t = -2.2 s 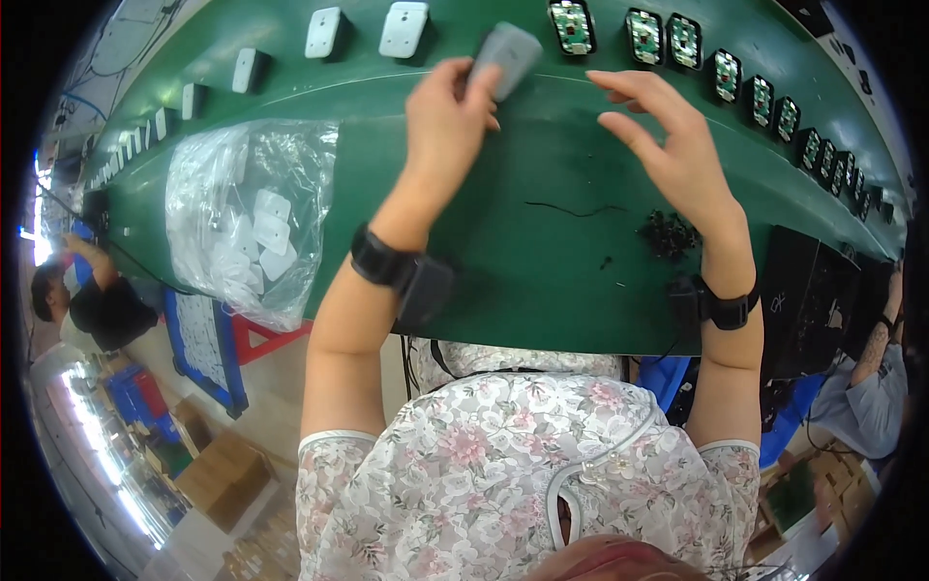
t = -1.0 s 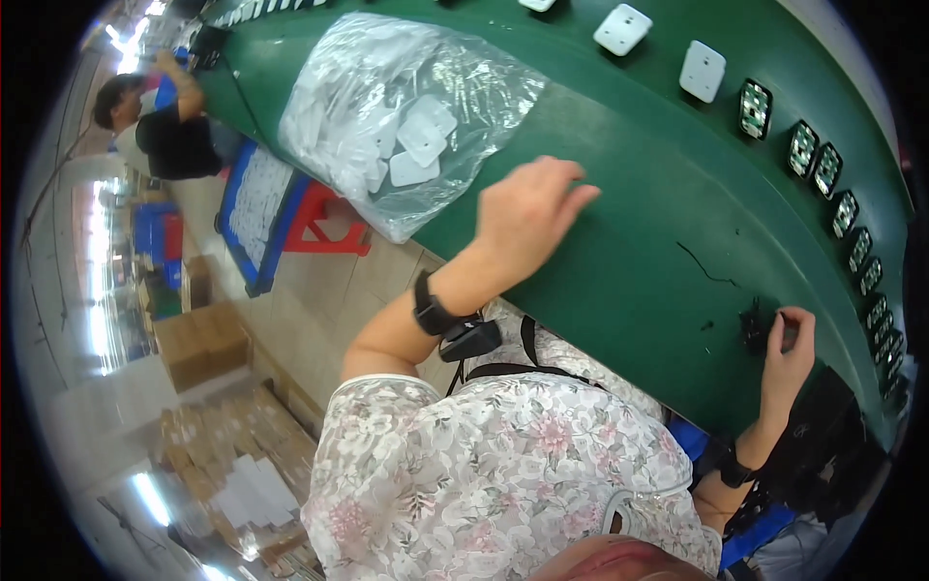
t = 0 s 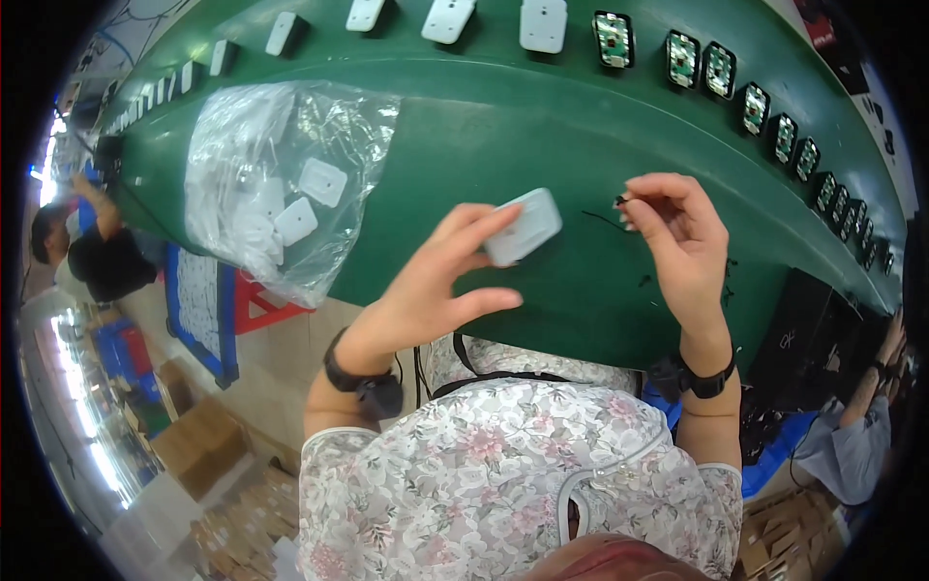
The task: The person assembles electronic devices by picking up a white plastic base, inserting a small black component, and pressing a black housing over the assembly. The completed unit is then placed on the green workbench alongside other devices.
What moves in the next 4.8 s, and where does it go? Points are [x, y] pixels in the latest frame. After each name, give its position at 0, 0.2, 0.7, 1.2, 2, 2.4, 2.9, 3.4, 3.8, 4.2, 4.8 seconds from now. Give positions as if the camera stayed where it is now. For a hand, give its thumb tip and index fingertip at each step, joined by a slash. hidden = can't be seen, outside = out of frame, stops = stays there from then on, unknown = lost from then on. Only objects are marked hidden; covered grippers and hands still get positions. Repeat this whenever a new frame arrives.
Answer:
white plastic base: [523, 227] [600, 201] [615, 210] [618, 194] [618, 214] [604, 175] [560, 165] [590, 177] [565, 16] stops
black housing with circuit board: [613, 39] [613, 39] [613, 39] [613, 39] [613, 39] [613, 39] [578, 25] [662, 163] [645, 175] [622, 187] [618, 185]
small black component: [620, 200] [608, 206] [613, 205] [610, 200] [599, 178] [593, 167] [559, 155] [590, 174] hidden hidden hidden
left hand: [499, 258]/[522, 213] [588, 210]/[601, 192] [603, 205]/[608, 198] [600, 208]/[603, 170] [584, 214]/[584, 188] [558, 145]/[561, 137] [549, 137]/[537, 115] [551, 193]/[576, 150] [550, 182]/[595, 142] [548, 195]/[610, 168] [567, 210]/[605, 172]
right hand: [632, 207]/[632, 183] [622, 211]/[629, 175] [627, 213]/[631, 206] [626, 213]/[634, 213] [607, 222]/[625, 213] [609, 181]/[614, 168] [550, 26]/[583, 9] [647, 172]/[667, 143] [651, 195]/[657, 157] [631, 204]/[631, 170] [629, 208]/[626, 174]

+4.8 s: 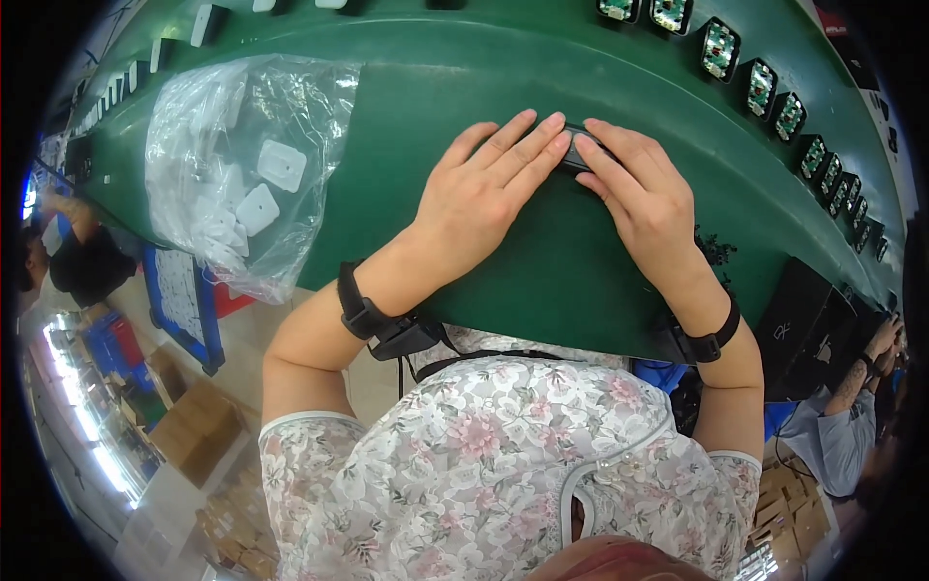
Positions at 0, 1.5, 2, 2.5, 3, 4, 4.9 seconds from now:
white plastic base: [257, 211] [257, 211] [254, 209] [374, 162] [623, 191] [629, 171] [604, 145]
small black component: hidden hidden hidden hidden [632, 182] [609, 183] [585, 136]
left hand: [521, 175]/[562, 134] [533, 71]/[487, 48] [283, 214]/[261, 201] [363, 171]/[362, 144] [607, 179]/[623, 170] [604, 192]/[600, 173] [543, 112]/[557, 101]
right hand: [592, 173]/[586, 136] [700, 216]/[706, 206] [717, 227]/[719, 216] [728, 200]/[730, 195] [646, 184]/[652, 166] [623, 192]/[632, 191] [607, 154]/[625, 140]

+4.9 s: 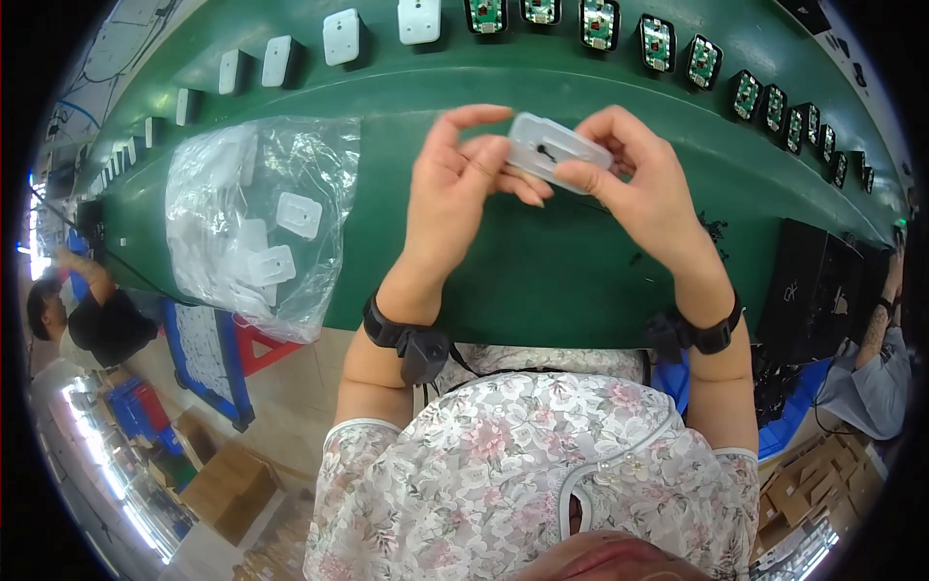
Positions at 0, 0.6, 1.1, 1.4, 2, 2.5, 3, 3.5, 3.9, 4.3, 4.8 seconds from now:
white plastic base: [559, 153] [499, 162] [544, 157] [540, 166] hidden hidden [476, 78] [448, 14] [456, 12] [455, 11] [438, 6]
black housing with circuit board: [486, 13] [483, 8] [619, 150] [571, 150] [531, 167] [539, 170] [451, 66] hidden hidden hidden hidden
black housing with circuit board: [540, 9] [540, 9] [540, 9] [540, 9] hidden hidden outside outside outside outside outside
black housing with circuit board: [598, 22] [598, 22] [598, 22] [598, 22] [598, 22] hidden hidden hidden hidden hidden outside
black housing with circuit board: [656, 42] [656, 42] [656, 42] [656, 42] [656, 42] [656, 42] [656, 42] [656, 42] [656, 42] [656, 42] [723, 104]
black housing with circuit board: [703, 62] [703, 62] [703, 62] [703, 62] [703, 62] [703, 62] [703, 62] [703, 62] [703, 62] [703, 62] [757, 138]
small black component: [544, 150] [502, 153] [547, 153] hidden hidden hidden hidden hidden hidden hidden hidden
left hand: [505, 137]/[517, 125] [489, 128]/[477, 122] [531, 187]/[525, 135] [504, 179]/[520, 123] [477, 190]/[524, 143] [509, 195]/[526, 141] [473, 95]/[453, 82] [436, 23]/[451, 39] [442, 12]/[452, 31] [440, 19]/[416, 30] [587, 56]/outside
right hand: [566, 160]/[580, 146] [488, 35]/outside [630, 172]/[621, 104] [597, 166]/[581, 108] [558, 184]/[538, 143] [562, 172]/[545, 135] [490, 13]/outside [506, 12]/outside [503, 1]/outside [513, 4]/outside outside

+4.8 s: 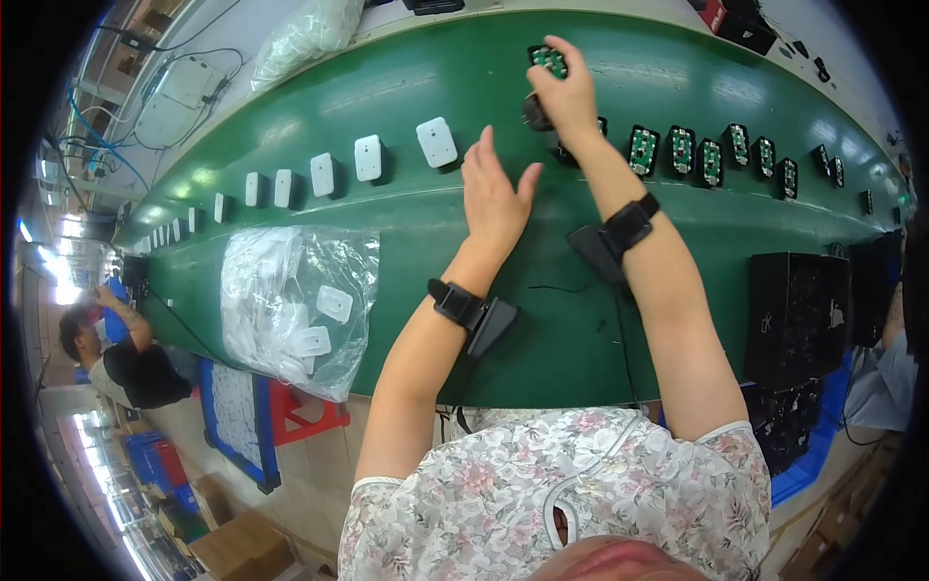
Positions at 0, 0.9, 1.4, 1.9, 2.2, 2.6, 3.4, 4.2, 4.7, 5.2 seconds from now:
white plastic base: [334, 302] [334, 302] [334, 302] [335, 312] [336, 319] [513, 266] [575, 279] [573, 258] [572, 255] [567, 261]
black housing with circuit board: [547, 62] hidden hidden [736, 295] stops
black housing with circuit board: [539, 112] hidden hidden [715, 227] stops
black housing with circuit board: [622, 166] [722, 223] [722, 253] stops
black housing with circuit board: [661, 177] [741, 242] stops
left hand: [535, 166]/[491, 126] [709, 247]/[732, 221] [595, 275]/[585, 253] [334, 315]/[344, 278] [321, 329]/[326, 296] [502, 266]/[513, 247] [565, 274]/[566, 265] [559, 270]/[556, 254] [560, 270]/[556, 261] [552, 263]/[550, 246]
right hand: [537, 69]/[550, 37] [735, 249]/[748, 223] [695, 282]/[701, 251] [656, 282]/[656, 274] [666, 270]/[666, 261] [631, 250]/[633, 246] [582, 275]/[582, 257] [584, 271]/[587, 267] [577, 273]/[584, 267] [572, 269]/[582, 255]

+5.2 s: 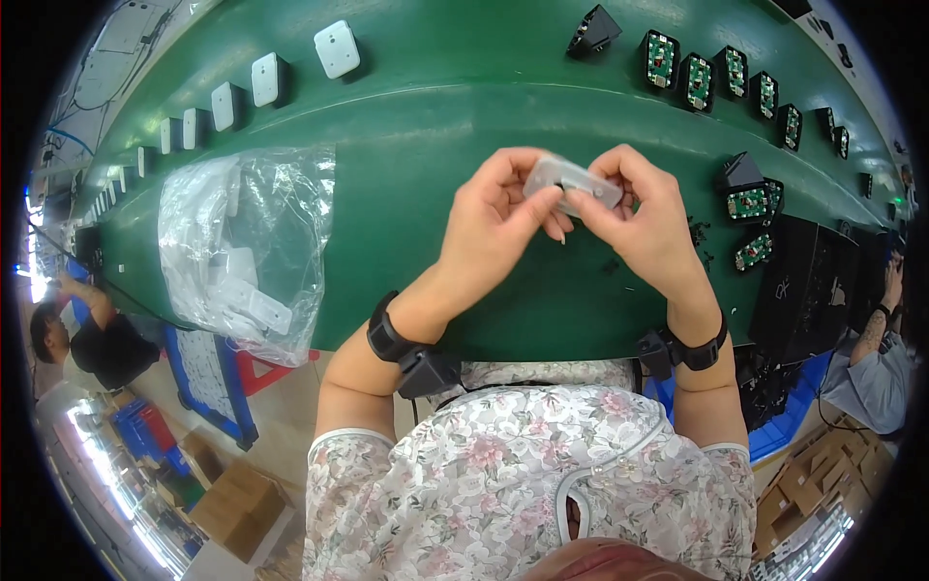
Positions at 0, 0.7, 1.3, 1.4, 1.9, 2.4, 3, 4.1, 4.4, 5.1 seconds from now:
white plastic base: [573, 186] [501, 148] [511, 141] [495, 147] [503, 103] [510, 63] [445, 20] [410, 30] stops
white plastic base: [266, 311] [266, 311] [266, 311] [266, 311] [266, 311] [266, 311] hidden hidden hidden [600, 179]
black housing with circuit board: [594, 32] [551, 49] [548, 121] [511, 135] [488, 147] [501, 49] hidden hidden hidden hidden
small black component: [560, 186] [498, 141] [524, 138] hidden hidden hidden hidden hidden hidden hidden
left hand: [555, 187]/[552, 164] [512, 149]/[477, 122] [472, 162]/[484, 108] [461, 164]/[479, 111] [466, 172]/[492, 129] [509, 76]/[489, 67] [432, 29]/[415, 53] [267, 264]/[240, 257] [272, 263]/[260, 250] [588, 183]/[598, 142]
right hand: [578, 196]/[592, 180] [559, 66]/[578, 43] [574, 141]/[558, 94] [546, 147]/[526, 105] [532, 157]/[507, 123] [597, 45]/[585, 23] [703, 120]/[701, 104] [691, 199]/[695, 197] [704, 185]/[707, 190] [665, 168]/[658, 155]

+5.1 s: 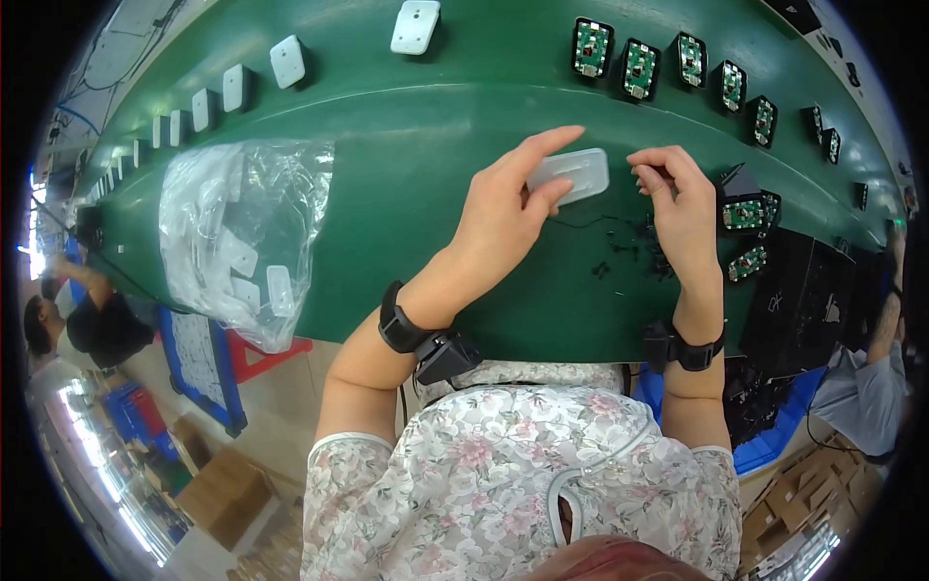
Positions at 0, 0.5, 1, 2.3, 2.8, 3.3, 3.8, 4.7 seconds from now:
white plastic base: [570, 176] [565, 177] [567, 176] [579, 184] [578, 195] [579, 215] [479, 137] [496, 138]
black housing with circuit board: [591, 48] [591, 48] [591, 48] [591, 48] [591, 48] [591, 48] [517, 43] [544, 121]
small black component: hidden hidden [589, 186] [569, 198] [567, 207] [567, 215] [476, 131] [512, 133]
left hand: [561, 179]/[572, 140] [554, 187]/[564, 175] [561, 195]/[569, 179] [559, 214]/[566, 173] [562, 215]/[564, 188] [565, 220]/[567, 187] [458, 109]/[464, 109] [469, 149]/[481, 102]
right hand: [644, 166]/[637, 154] [615, 182]/[601, 171] [609, 193]/[607, 179] [583, 202]/[593, 200] [582, 211]/[591, 212] [579, 223]/[591, 204] [518, 38]/[552, 8] [579, 138]/[572, 97]

